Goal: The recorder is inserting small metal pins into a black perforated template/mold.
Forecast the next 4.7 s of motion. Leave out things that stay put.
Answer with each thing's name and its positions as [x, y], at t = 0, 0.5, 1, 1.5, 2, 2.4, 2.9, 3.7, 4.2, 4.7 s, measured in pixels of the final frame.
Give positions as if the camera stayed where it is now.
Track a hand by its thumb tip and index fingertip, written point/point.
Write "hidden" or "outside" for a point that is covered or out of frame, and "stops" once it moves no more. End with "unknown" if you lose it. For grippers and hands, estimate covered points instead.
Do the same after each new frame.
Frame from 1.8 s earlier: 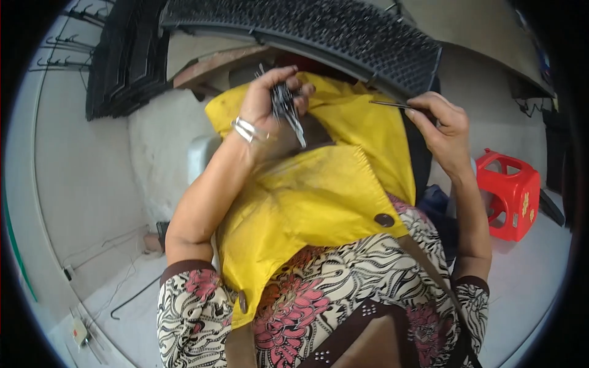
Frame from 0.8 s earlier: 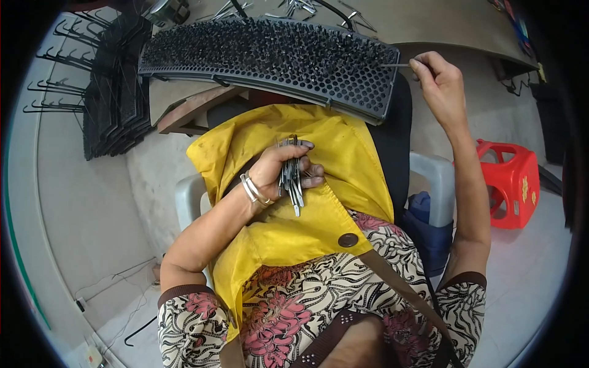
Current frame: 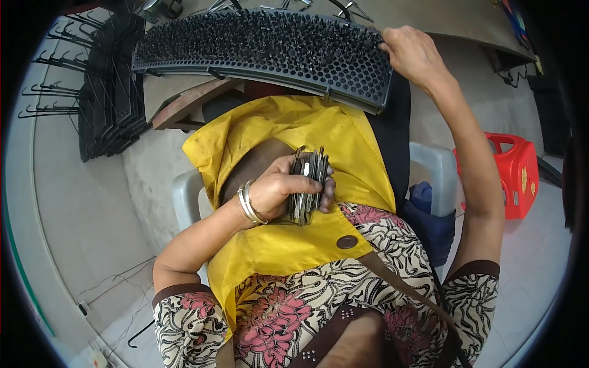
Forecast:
bundle of metal pins: [308, 184] [280, 157] [241, 135] [293, 144] [309, 155] [310, 156] [280, 155] [307, 133] [313, 165] [310, 160]
metal pin: hidden hidden hidden [350, 126] [368, 125] [393, 65] hidden hidden hidden hidden
left hand: [320, 187]/[330, 169] [288, 141]/[295, 139] [246, 116]/[256, 114] [301, 155]/[296, 144] [308, 161]/[311, 151] [304, 161]/[311, 148] [277, 160]/[280, 144] [331, 128]/[324, 125] [331, 156]/[333, 148] [325, 146]/[326, 143]
right hand: [383, 43]/[395, 44] [380, 60]/[387, 51] [310, 150]/[307, 145] [363, 133]/[360, 129] [390, 127]/[382, 120] [406, 62]/[402, 61] [372, 44]/[375, 43] [362, 82]/[360, 73] [353, 47]/[350, 37] [342, 54]/[344, 53]

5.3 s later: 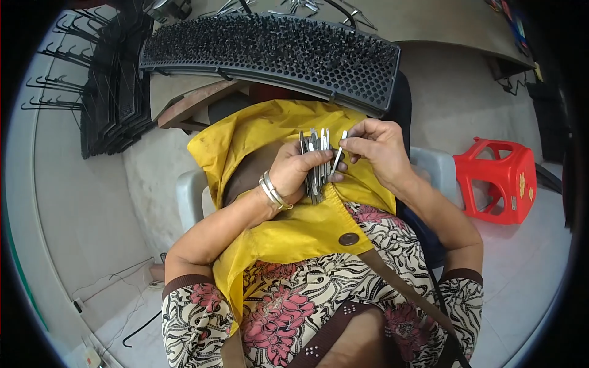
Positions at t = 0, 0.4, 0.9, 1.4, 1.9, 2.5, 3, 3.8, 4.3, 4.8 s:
bundle of metal pins: [316, 164] [321, 170] [322, 148] [322, 132] [322, 134] [321, 140] [328, 155] [331, 164] [334, 169] [331, 172]
metal pin: [339, 153] [385, 63] hidden hidden hidden hidden hidden hidden hidden hidden
left hand: [330, 153]/[337, 148] [340, 160]/[337, 157] [340, 135]/[337, 137] [341, 123]/[336, 123] [337, 125]/[334, 121] [340, 131]/[337, 131] [341, 143]/[345, 139] [344, 156]/[344, 151] [345, 166]/[349, 154] [347, 170]/[347, 160]
right hand: [346, 140]/[347, 138] [392, 60]/[395, 52] [368, 78]/[368, 70] [409, 56]/[411, 51] [386, 65]/[385, 58] [395, 69]/[397, 63] [389, 58]/[389, 51] [374, 99]/[375, 98] [379, 59]/[380, 56] [376, 59]/[377, 55]

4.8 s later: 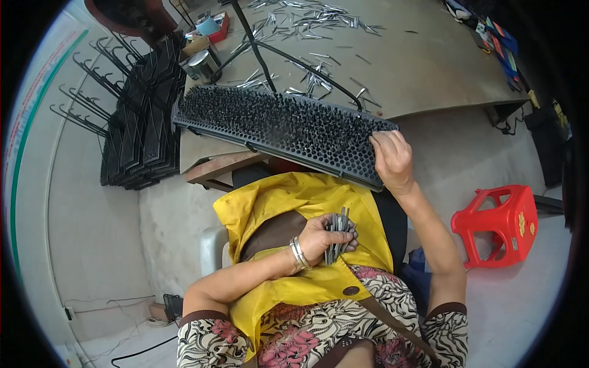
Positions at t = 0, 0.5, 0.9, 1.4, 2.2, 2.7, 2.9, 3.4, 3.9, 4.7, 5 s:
bundle of metal pins: [337, 236] [338, 234] [339, 235] [341, 237] [333, 226] [334, 232] [332, 236] [329, 216] [329, 213] [331, 206] [331, 211]
metal pin: hidden hidden hidden hidden [355, 217] [395, 149] [385, 143] hidden hidden hidden hidden
metal pin: hidden hidden hidden hidden hidden hidden hidden hidden hidden [345, 199] [347, 211]
left hand: [350, 235]/[351, 227] [352, 236]/[352, 226] [353, 236]/[353, 224] [353, 238]/[355, 228] [346, 219]/[343, 212] [343, 232]/[349, 221] [341, 235]/[345, 225] [340, 211]/[339, 204] [339, 205]/[337, 197] [343, 198]/[344, 191] [343, 200]/[343, 196]
right hand: [377, 139]/[378, 137] [382, 130]/[382, 129] [374, 138]/[373, 136] [371, 153]/[365, 147] [364, 203]/[365, 204] [404, 136]/[407, 134] [394, 129]/[399, 129] [379, 150]/[379, 145] [378, 154]/[380, 147] [376, 148]/[380, 141] [353, 193]/[353, 192]

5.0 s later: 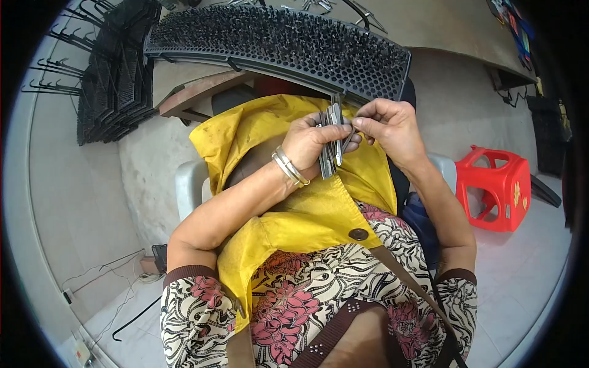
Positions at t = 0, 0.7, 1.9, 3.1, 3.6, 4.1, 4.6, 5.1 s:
bundle of metal pins: [330, 138] [321, 143] [318, 150] [313, 152] [311, 151] [316, 160] [320, 163] [318, 170]
metal pin: hidden hidden hidden [327, 147] [329, 135] [354, 66] hidden hidden
left hand: [346, 126]/[344, 121] [334, 134]/[336, 125] [329, 142]/[331, 130] [330, 143]/[326, 132] [330, 142]/[325, 131] [327, 146]/[333, 139] [331, 158]/[336, 150] [330, 168]/[336, 152]
right hand: [357, 119]/[357, 117] [367, 53]/[372, 53] [362, 55]/[364, 50] [360, 53]/[361, 49] [342, 115]/[340, 107] [371, 57]/[375, 53] [344, 76]/[341, 69] [369, 93]/[367, 90]

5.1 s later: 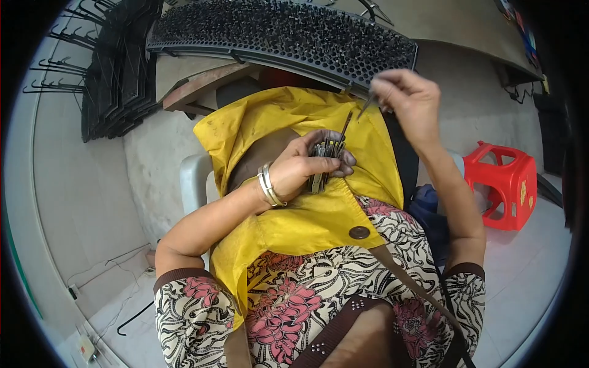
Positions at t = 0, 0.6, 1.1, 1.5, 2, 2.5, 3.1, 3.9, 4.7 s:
bundle of metal pins: [325, 162] [320, 169] [318, 155] [334, 141] [333, 148] [335, 135] [341, 128] [340, 132] [341, 140]
metal pin: hidden hidden hidden [357, 130] [391, 60] hidden hidden hidden hidden
left hand: [336, 160]/[343, 145] [334, 181]/[343, 160] [336, 155]/[338, 145] [357, 137]/[359, 131] [345, 140]/[351, 131] [350, 127]/[351, 121] [350, 118]/[355, 113] [354, 123]/[355, 116] [355, 124]/[365, 123]
right hand: [377, 85]/[374, 82] [375, 46]/[377, 42] [365, 87]/[365, 79] [360, 117]/[358, 114] [404, 53]/[408, 49] [373, 86]/[373, 77] [419, 55]/[420, 50] [395, 80]/[395, 75] [368, 105]/[367, 100]

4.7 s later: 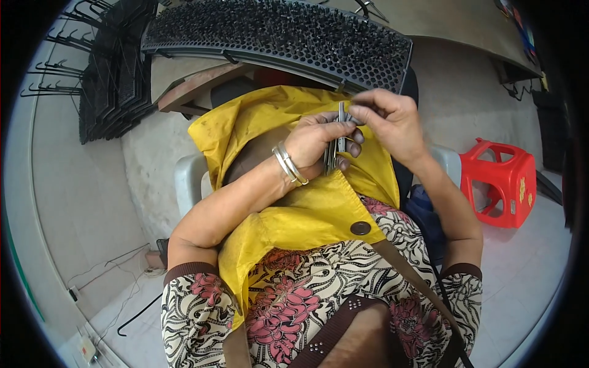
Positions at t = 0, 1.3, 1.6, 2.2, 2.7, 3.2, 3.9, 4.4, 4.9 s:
bundle of metal pins: [335, 139] [333, 142] [332, 142] [327, 155] [309, 149] [309, 155] [309, 154] [311, 131] [322, 135]
metal pin: hidden hidden hidden [340, 131] [369, 61] hidden hidden hidden hidden
metal pin: hidden hidden hidden hidden hidden hidden hidden [324, 123] [340, 132]
left hand: [349, 123]/[359, 121] [348, 123]/[360, 124] [349, 123]/[362, 126] [342, 123]/[352, 133] [320, 147]/[326, 134] [318, 152]/[321, 129] [321, 153]/[326, 132] [324, 120]/[325, 108] [343, 124]/[341, 111]
right hand: [362, 103]/[361, 98] [373, 61]/[370, 53] [366, 79]/[366, 72] [354, 121]/[354, 122] [385, 56]/[388, 55] [358, 61]/[360, 52] [348, 104]/[347, 101] [366, 52]/[365, 48] [345, 106]/[345, 99]

